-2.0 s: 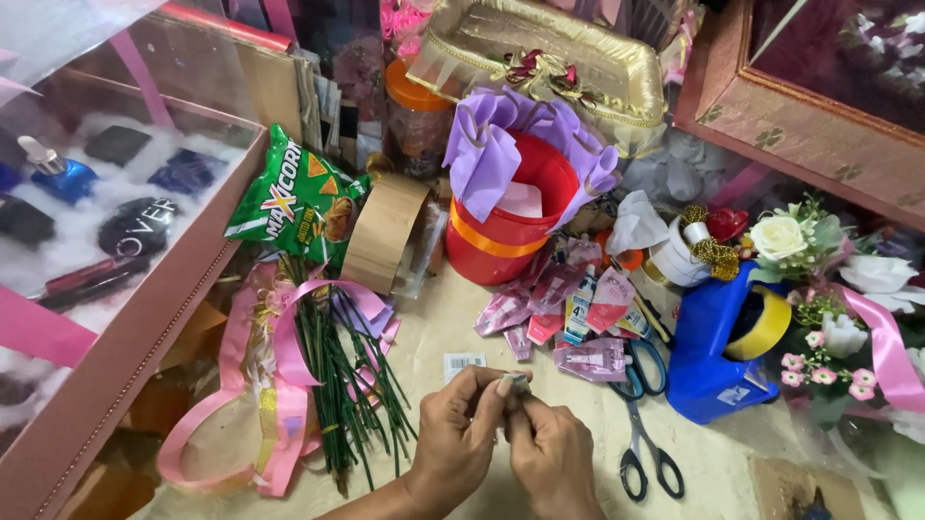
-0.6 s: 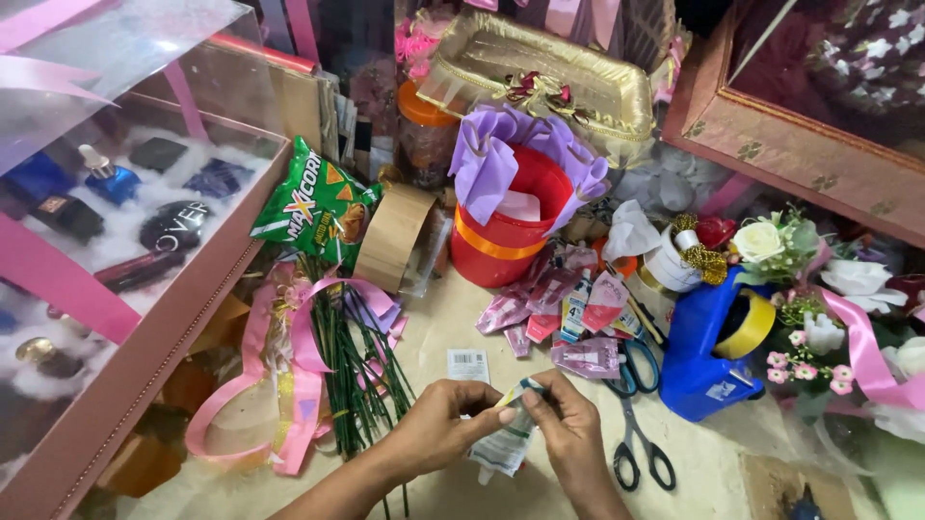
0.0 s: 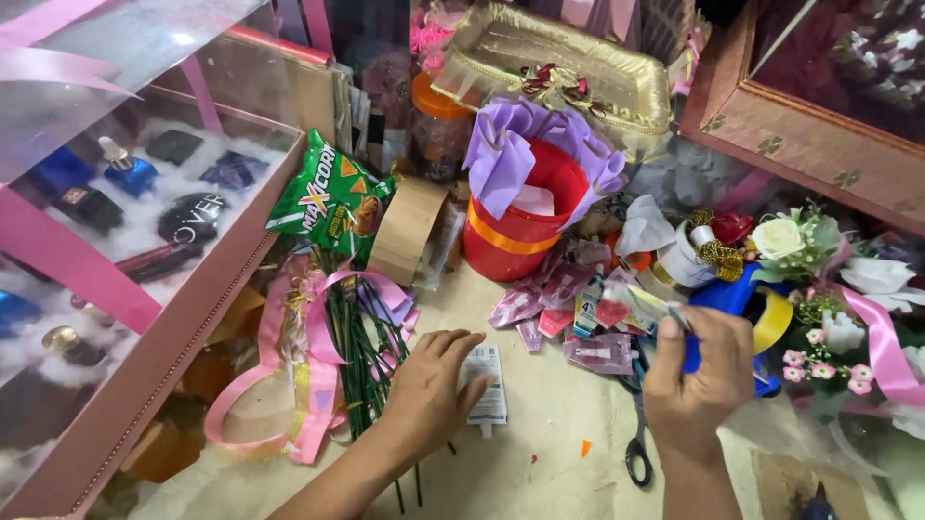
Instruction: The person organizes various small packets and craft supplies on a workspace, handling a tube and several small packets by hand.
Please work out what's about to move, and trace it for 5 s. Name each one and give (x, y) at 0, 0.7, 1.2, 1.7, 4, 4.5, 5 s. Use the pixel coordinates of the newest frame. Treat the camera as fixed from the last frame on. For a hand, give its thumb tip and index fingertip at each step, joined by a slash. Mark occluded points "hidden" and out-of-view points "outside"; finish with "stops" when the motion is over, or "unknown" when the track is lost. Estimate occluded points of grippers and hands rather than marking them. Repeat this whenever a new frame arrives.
blue, yellow and white spouted sachet: (647, 305) (535, 296) stops
blue, yellow and white spouted sachet: (484, 386) (514, 403) (464, 335) (452, 333) stops
left hand: (489, 380)/(479, 335) (499, 446)/(516, 347) (454, 345)/(447, 294) (503, 379)/(495, 329) (618, 451)/(610, 388) unknown
right hand: (676, 319)/(677, 310) (526, 367)/(518, 365) (535, 358)/(518, 353) (602, 438)/(588, 426) (671, 426)/(616, 380) (674, 425)/(622, 383) (661, 421)/(625, 384)

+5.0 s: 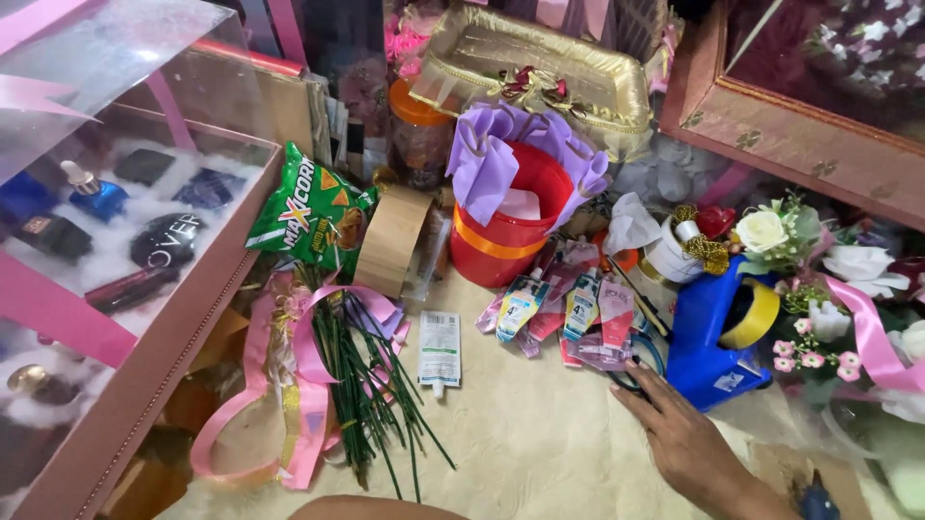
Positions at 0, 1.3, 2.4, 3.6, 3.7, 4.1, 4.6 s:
blue, yellow and white spouted sachet: (439, 350) (554, 362) (569, 360) (584, 372) (587, 371) (586, 371) (597, 378)
right hand: (652, 421)/(614, 386) (569, 338)/(574, 341) (591, 337)/(578, 328) (618, 346)/(604, 324) (626, 345)/(613, 299) (619, 339)/(613, 357) (636, 332)/(629, 355)

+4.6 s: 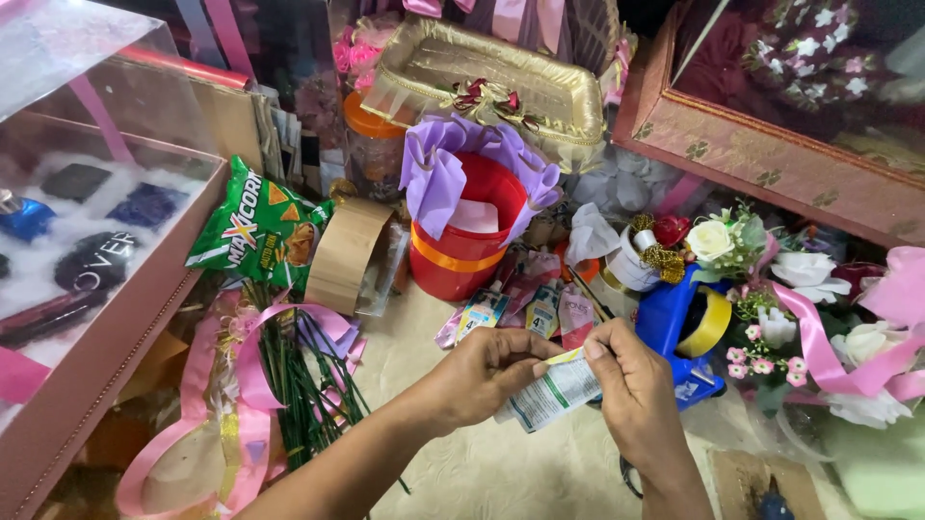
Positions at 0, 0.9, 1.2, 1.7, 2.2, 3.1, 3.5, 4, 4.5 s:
blue, yellow and white spouted sachet: (552, 391) (553, 388) (557, 385) (550, 390) (545, 398) (544, 389) (543, 370) (544, 368) (547, 380)
left hand: (548, 366)/(573, 362) (558, 358)/(558, 369) (553, 358)/(556, 366) (559, 361)/(547, 375) (559, 360)/(555, 370) (555, 341)/(555, 350) (547, 332)/(539, 336) (545, 334)/(540, 334) (552, 347)/(548, 349)
right hand: (592, 343)/(586, 366) (587, 342)/(581, 363) (590, 342)/(584, 362) (573, 348)/(567, 369) (575, 350)/(570, 369) (568, 350)/(560, 354) (566, 356)/(559, 334) (565, 362)/(549, 328) (562, 362)/(561, 328)

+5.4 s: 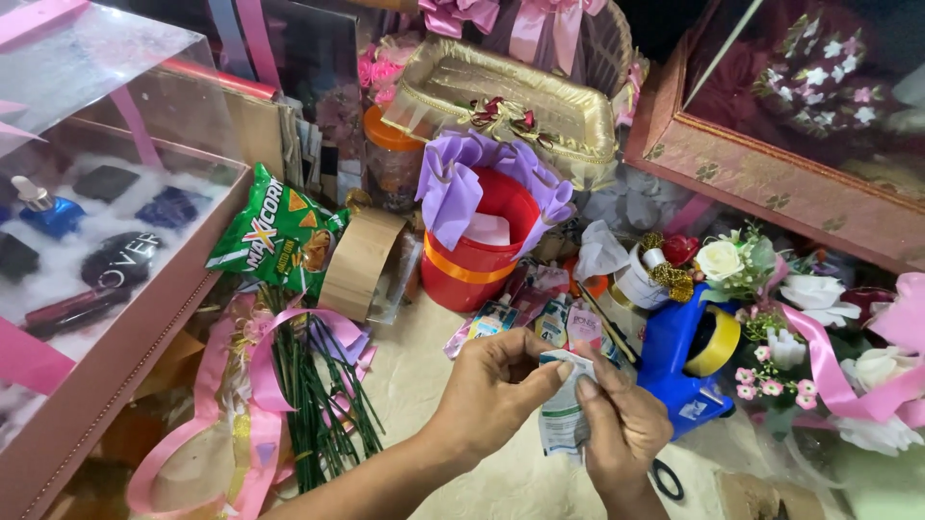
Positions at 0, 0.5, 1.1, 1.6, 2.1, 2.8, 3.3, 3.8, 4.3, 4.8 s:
blue, yellow and white spouted sachet: (562, 406) (550, 411) (548, 386) (534, 370) (539, 377) (535, 381) (534, 377) (538, 379) (533, 381) (559, 381)
left hand: (568, 366)/(562, 370) (553, 364)/(527, 385) (562, 352)/(556, 352) (543, 330)/(531, 344) (553, 346)/(543, 350) (544, 338)/(526, 354) (538, 328)/(525, 346) (542, 330)/(539, 343) (543, 335)/(538, 347) (548, 335)/(565, 354)
right hand: (588, 382)/(589, 349) (565, 378)/(566, 348) (567, 371)/(572, 326) (553, 371)/(535, 362) (557, 365)/(534, 361) (552, 366)/(542, 379) (558, 369)/(551, 384) (558, 362)/(547, 376) (552, 363)/(557, 387) (578, 352)/(572, 368)

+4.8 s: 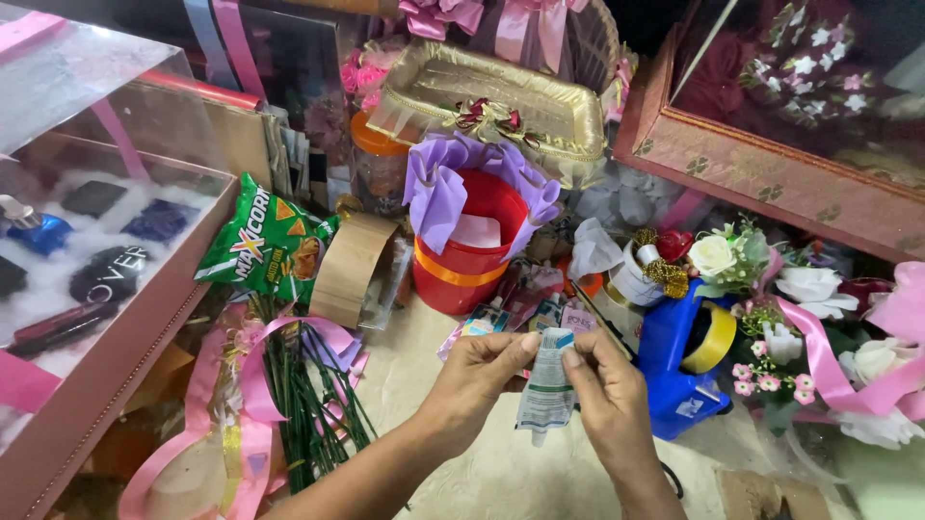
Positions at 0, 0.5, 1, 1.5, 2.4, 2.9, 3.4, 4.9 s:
blue, yellow and white spouted sachet: (548, 383) (541, 391) (529, 403) (541, 421) (562, 411) (567, 422) (563, 444) (560, 436)
left hand: (534, 337)/(553, 355) (544, 352)/(542, 355) (540, 362)/(529, 366) (551, 380)/(554, 380) (555, 383)/(569, 379) (568, 401)/(558, 395) (572, 410)/(557, 417) (572, 399)/(558, 405)
right hand: (566, 353)/(562, 369) (557, 357)/(554, 377) (548, 364)/(545, 379) (559, 365)/(555, 387) (592, 354)/(590, 369) (586, 362)/(590, 386) (597, 406)/(574, 411) (713, 364)/(715, 405)

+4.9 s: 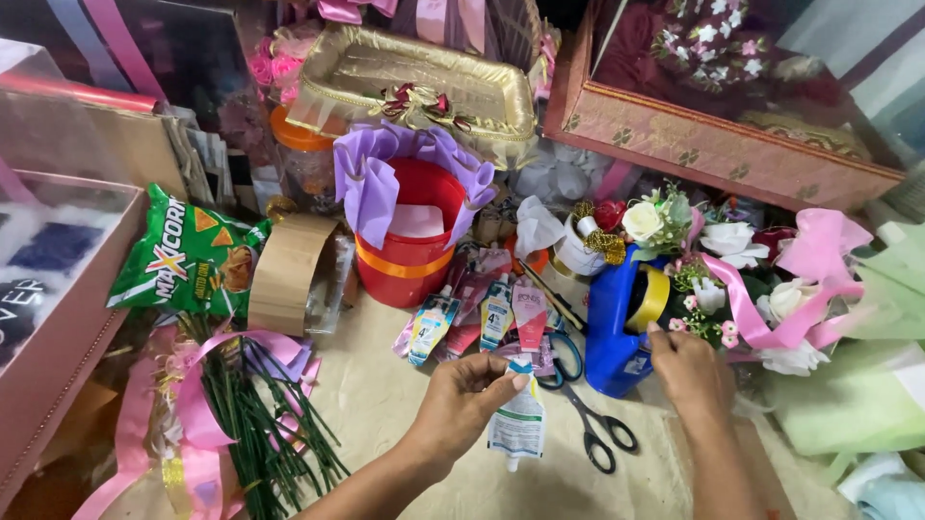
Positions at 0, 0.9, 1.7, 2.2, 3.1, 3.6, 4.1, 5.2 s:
blue, yellow and white spouted sachet: (517, 413) (518, 418) (518, 415) (515, 414) (499, 375) (483, 355) (478, 356) (492, 363)
left hand: (526, 375)/(512, 383) (527, 379)/(519, 390) (527, 379)/(516, 386) (525, 376)/(514, 384) (514, 375)/(510, 370) (511, 377)/(516, 376) (507, 372)/(510, 377) (493, 362)/(504, 354)
right hand: (653, 323)/(658, 361) (657, 361)/(651, 372) (644, 363)/(640, 372) (642, 361)/(633, 381) (609, 373)/(614, 412) (544, 376)/(578, 413) (532, 372)/(567, 407) (514, 379)/(509, 384)

